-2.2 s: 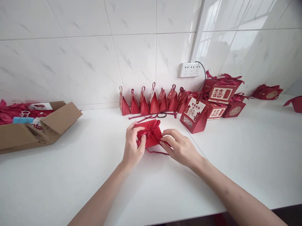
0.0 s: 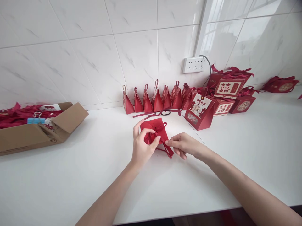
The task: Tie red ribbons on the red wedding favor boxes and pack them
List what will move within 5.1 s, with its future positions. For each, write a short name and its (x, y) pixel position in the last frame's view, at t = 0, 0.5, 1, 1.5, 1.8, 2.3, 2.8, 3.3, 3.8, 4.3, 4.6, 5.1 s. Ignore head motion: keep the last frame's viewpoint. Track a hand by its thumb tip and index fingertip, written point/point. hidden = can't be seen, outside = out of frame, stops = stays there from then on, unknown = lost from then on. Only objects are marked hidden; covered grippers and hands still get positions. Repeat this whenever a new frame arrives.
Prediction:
red favor box with rope handles: (154, 131) (153, 130) (154, 130) (159, 136) (159, 136) (158, 135) (161, 136) (160, 136) (159, 137) (159, 137) (160, 137) (164, 137)
red satin ribbon: (160, 135) (159, 134) (159, 134) (160, 136) (159, 135) (158, 134) (161, 134) (164, 136) (161, 135) (162, 136) (160, 135) (164, 129)
left hand: (157, 136)/(155, 135) (155, 135)/(153, 134) (156, 135)/(153, 135) (163, 141)/(156, 131) (149, 131)/(146, 133) (145, 130)/(146, 134) (148, 130)/(147, 136) (162, 145)/(164, 145) (150, 134)/(150, 137) (165, 151)/(168, 154) (156, 139)/(157, 139) (146, 131)/(150, 130)
right hand: (163, 142)/(178, 151) (164, 139)/(172, 148) (168, 150)/(177, 151) (167, 134)/(169, 138) (166, 133)/(172, 138) (169, 130)/(174, 138) (164, 155)/(170, 121) (165, 149)/(167, 119) (165, 151)/(166, 121) (166, 151)/(166, 121) (166, 151)/(166, 121) (169, 145)/(170, 117)

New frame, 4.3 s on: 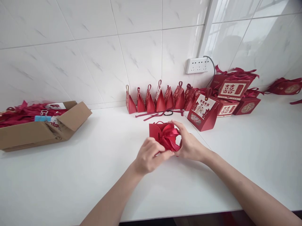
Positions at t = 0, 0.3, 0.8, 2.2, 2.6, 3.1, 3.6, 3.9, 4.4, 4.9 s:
red favor box with rope handles: (163, 137) (163, 137) (167, 137) (182, 220) outside outside outside outside (204, 224) (169, 178)
red satin ribbon: (166, 136) (164, 135) (167, 129) hidden hidden hidden (196, 159) (189, 160) (176, 159) (167, 158)
left hand: (169, 150)/(171, 154) (160, 139)/(161, 138) (150, 130)/(153, 129) outside/(164, 201) outside/(155, 189) outside/(164, 213) unknown
right hand: (169, 150)/(170, 121) (169, 150)/(170, 121) (172, 144)/(174, 117) (211, 198)/(182, 213) (220, 208)/outside (233, 220)/outside (226, 197)/outside (226, 196)/(203, 212) (234, 207)/(202, 213) (182, 196)/(174, 154)

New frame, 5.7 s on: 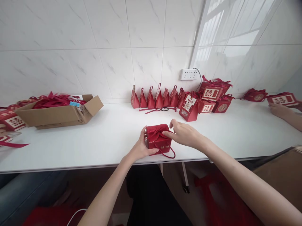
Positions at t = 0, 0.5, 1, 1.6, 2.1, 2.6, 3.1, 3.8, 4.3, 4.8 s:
red satin ribbon: (157, 132) (158, 122) (155, 136) (155, 135) (156, 135) (187, 97) (187, 118) (190, 125) stops
right hand: (164, 132)/(171, 135) (165, 100)/(166, 108) (159, 128)/(162, 133) (156, 125)/(161, 131) (160, 132)/(164, 135) (199, 82)/(199, 86) (202, 100)/(202, 104) (173, 130)/(174, 133) (166, 130)/(163, 137) (168, 136)/(155, 138)

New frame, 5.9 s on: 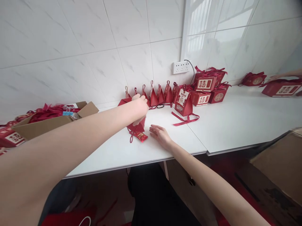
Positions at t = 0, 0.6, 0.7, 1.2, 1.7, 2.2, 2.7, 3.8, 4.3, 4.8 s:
red favor box with rope handles: (132, 115) (127, 105) (123, 111) (143, 114) (135, 109) (111, 108) (115, 110) (120, 107) (122, 107) (124, 108)
shiny red and gold candy packet: (142, 136) (142, 136) (142, 136) (142, 136) (142, 136) (142, 136) (145, 127) (154, 139) stops
left hand: (154, 116)/(150, 109) (128, 113)/(131, 96) (125, 116)/(129, 99) (144, 125)/(125, 106) (136, 116)/(133, 110) (102, 114)/(114, 109) (107, 114)/(118, 110) (114, 112)/(124, 111) (117, 111)/(128, 111) (119, 112)/(128, 111)
right hand: (152, 127)/(149, 125) (157, 126)/(155, 126) (157, 124)/(155, 125) (148, 121)/(148, 111) (149, 121)/(150, 110) (144, 145)/(138, 134) (145, 119)/(144, 127) (153, 176)/(147, 165) unknown

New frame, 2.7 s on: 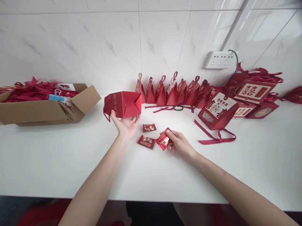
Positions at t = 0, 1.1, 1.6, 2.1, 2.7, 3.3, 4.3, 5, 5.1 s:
red favor box with rope handles: (123, 105) (131, 103) (134, 103) (136, 105) (140, 109) (135, 108) (133, 107) (133, 109) (133, 110)
shiny red and gold candy packet: (164, 140) (174, 161) (174, 161) (174, 161) (172, 178) outside outside (119, 191) (111, 207)
left hand: (111, 109)/(127, 106) (122, 108)/(136, 109) (126, 108)/(140, 109) (128, 109)/(140, 110) (133, 112)/(145, 113) (129, 111)/(140, 111) (126, 112)/(138, 111) (125, 113)/(138, 110) (124, 113)/(138, 110)
right hand: (165, 130)/(161, 138) outside unknown

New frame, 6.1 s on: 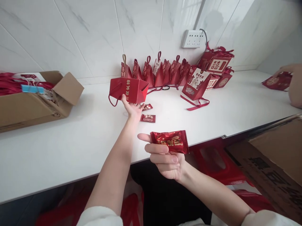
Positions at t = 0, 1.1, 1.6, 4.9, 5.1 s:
red favor box with rope handles: (129, 90) (113, 96) (114, 95) (149, 91) (154, 91)
shiny red and gold candy packet: (170, 142) (89, 138) stops
red candy packet with white label: (148, 118) hidden (147, 124) (121, 113) (121, 113)
left hand: (122, 94)/(133, 93) (115, 100)/(118, 98) (114, 100)/(120, 99) (151, 100)/(142, 92) (146, 93)/(159, 93)
right hand: (151, 137)/(134, 142) (132, 120)/(131, 120) (149, 120)/(150, 121) (177, 98)/(165, 86) (169, 107)/(164, 90)

